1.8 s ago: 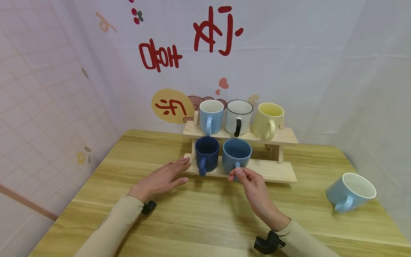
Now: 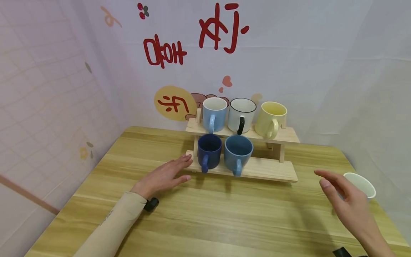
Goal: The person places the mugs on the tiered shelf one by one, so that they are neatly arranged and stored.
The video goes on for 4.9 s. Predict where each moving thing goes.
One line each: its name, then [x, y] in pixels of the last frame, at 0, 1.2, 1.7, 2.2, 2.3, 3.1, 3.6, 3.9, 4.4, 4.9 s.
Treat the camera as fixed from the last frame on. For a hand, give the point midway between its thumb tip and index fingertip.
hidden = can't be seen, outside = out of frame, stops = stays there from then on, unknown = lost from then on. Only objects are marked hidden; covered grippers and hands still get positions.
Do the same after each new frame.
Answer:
light blue mug with white interior: [354, 188] [354, 188] [354, 188] [352, 190] [352, 190] [356, 182] [343, 169] [324, 165] [295, 162] [277, 161]
right hand: [322, 178] [375, 209] [356, 207] [345, 203] [345, 202] [357, 198] [347, 190] [328, 187] [296, 183] [279, 179]

